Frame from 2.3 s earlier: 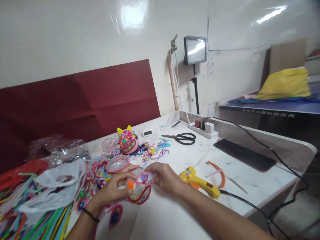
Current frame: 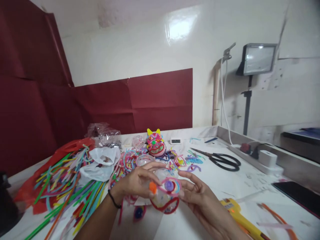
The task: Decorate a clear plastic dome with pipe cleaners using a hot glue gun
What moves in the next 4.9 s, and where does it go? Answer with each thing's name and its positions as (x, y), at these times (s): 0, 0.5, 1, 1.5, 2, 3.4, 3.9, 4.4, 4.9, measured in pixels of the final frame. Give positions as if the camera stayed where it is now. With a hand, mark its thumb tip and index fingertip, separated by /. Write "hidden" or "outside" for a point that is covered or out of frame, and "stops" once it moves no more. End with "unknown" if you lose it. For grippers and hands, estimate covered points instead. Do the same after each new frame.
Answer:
left hand: (155, 201)/(162, 186) (154, 206)/(163, 187) (157, 206)/(164, 189) (158, 208)/(165, 192) (159, 203)/(165, 191) (159, 202)/(164, 189) (160, 201)/(165, 189) (160, 199)/(165, 189) (161, 199)/(165, 189)
right hand: (179, 193)/(180, 173) (177, 193)/(178, 176) (175, 193)/(179, 179) (175, 195)/(178, 182) (177, 195)/(178, 183) (175, 194)/(176, 186) (174, 192)/(176, 185) stops

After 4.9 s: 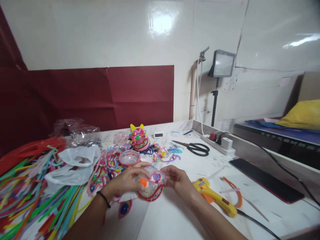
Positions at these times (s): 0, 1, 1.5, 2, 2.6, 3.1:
clear plastic dome with red trim and orange pom-pom: (150, 185) (150, 184) (150, 184) (150, 183) (150, 179) (149, 179)
pink and purple pipe cleaner eye: (157, 177) (156, 176) (156, 175) (156, 173) (155, 167) (153, 165)
yellow hot glue gun: (212, 194) (212, 194) (212, 194) (212, 194) (212, 194) (203, 189)
left hand: (146, 191)/(150, 181) (146, 191)/(150, 179) (146, 190)/(150, 178) (146, 186)/(150, 177) (145, 179)/(147, 172) (143, 179)/(145, 170)
right hand: (160, 182)/(162, 174) (160, 180)/(162, 175) (160, 179)/(161, 172) (160, 177)/(160, 169) (220, 190)/(211, 181) (215, 196)/(214, 201)

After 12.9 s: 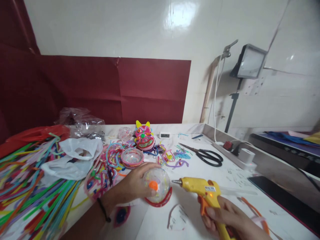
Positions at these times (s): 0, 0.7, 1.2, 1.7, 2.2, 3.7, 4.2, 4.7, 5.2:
pink and purple pipe cleaner eye: (177, 218) (177, 218) (176, 216) (175, 192) (170, 185) (167, 183) (168, 183) (169, 182) (168, 180)
yellow hot glue gun: (206, 192) (194, 184) (223, 196) stops
left hand: (156, 195)/(160, 168) (154, 189)/(158, 165) (153, 189)/(158, 164) (154, 191)/(159, 166) (155, 192)/(160, 167) (156, 191)/(162, 176) (154, 191)/(162, 182) (155, 190)/(160, 184) (155, 189)/(158, 181)
right hand: (203, 207)/(206, 215) (196, 182)/(204, 192) (186, 221)/(179, 216) (180, 189)/(177, 186) (173, 182)/(173, 181) (170, 181)/(169, 181) (171, 183)/(168, 180) stops

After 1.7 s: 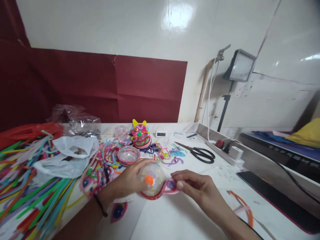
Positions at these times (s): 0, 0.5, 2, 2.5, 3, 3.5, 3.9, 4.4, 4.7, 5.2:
pink and purple pipe cleaner eye: (171, 185) (166, 179) (163, 178) (165, 178) (165, 177) (165, 175) (163, 175) (163, 173) stops
left hand: (150, 187)/(155, 163) (152, 187)/(156, 164) (152, 187)/(158, 173) (151, 187)/(158, 178) (152, 185)/(156, 180) (151, 185)/(155, 178) (151, 184)/(155, 179) (150, 184)/(152, 177) stops
right hand: (175, 183)/(172, 181) (169, 177)/(169, 176) (166, 177)/(165, 177) (167, 178)/(165, 176) (166, 178)/(163, 175) (166, 176)/(163, 174) (165, 175)/(162, 173) (165, 173)/(161, 171) stops

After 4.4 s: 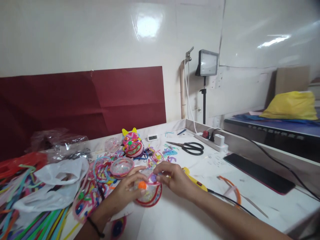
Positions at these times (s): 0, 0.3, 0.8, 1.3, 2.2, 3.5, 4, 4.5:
clear plastic dome with red trim and orange pom-pom: (148, 189) (148, 189) (147, 188) (148, 189) (149, 190) (154, 193) stops
right hand: (157, 177)/(153, 176) (159, 178)/(153, 176) (158, 177)/(151, 175) (157, 177)/(151, 175) (156, 180)/(154, 170) (162, 181)/(159, 168) (164, 179)/(160, 170) (163, 179)/(160, 171)

